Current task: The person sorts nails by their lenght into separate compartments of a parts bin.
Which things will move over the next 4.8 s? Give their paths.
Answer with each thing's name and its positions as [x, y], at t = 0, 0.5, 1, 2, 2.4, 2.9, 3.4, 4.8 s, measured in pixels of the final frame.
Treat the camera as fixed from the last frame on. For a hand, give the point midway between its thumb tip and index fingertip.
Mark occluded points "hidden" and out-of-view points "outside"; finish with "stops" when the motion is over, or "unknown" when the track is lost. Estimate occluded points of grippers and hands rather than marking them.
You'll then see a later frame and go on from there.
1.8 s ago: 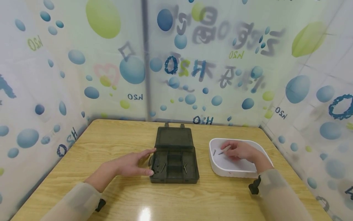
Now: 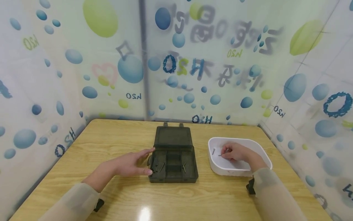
small metal nail: [221, 155] [222, 149] [214, 147] [193, 154] [189, 158] [184, 165] stops
right hand: [219, 157] [219, 151] [213, 146] [191, 151] [187, 156] [186, 155] [197, 147] [212, 152]

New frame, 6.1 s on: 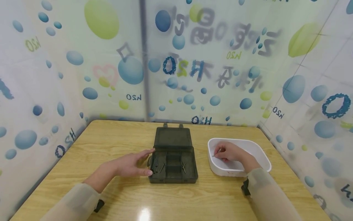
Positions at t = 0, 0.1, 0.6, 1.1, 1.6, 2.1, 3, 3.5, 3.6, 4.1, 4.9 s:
small metal nail: [214, 156] [214, 157] [214, 146] [201, 150] [190, 157] hidden hidden hidden hidden hidden hidden
right hand: [213, 156] [213, 156] [211, 147] [200, 147] [188, 154] [186, 153] [190, 142] [188, 135] [188, 135] [190, 138] [189, 133]

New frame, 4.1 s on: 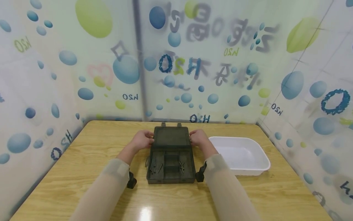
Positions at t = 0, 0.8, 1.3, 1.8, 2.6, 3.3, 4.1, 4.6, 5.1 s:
dark translucent parts bin lid: [172, 136] [171, 132] [171, 129] [171, 131] [171, 146] [170, 159] stops
left hand: [151, 138] [149, 133] [150, 130] [149, 131] [147, 148] [147, 166] [148, 169] [152, 168] [160, 173]
right hand: [188, 137] [187, 132] [186, 128] [187, 130] [190, 148] [188, 167] [188, 172] [183, 170] [175, 172]

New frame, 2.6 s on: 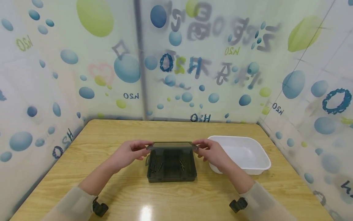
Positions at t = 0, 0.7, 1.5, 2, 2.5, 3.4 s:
dark translucent parts bin lid: [172, 145] [171, 158] stops
left hand: [147, 147] [148, 164] [149, 167] [153, 167] [160, 172] [161, 173]
right hand: [191, 147] [189, 166] [188, 171] [183, 169] [176, 171] [176, 173]

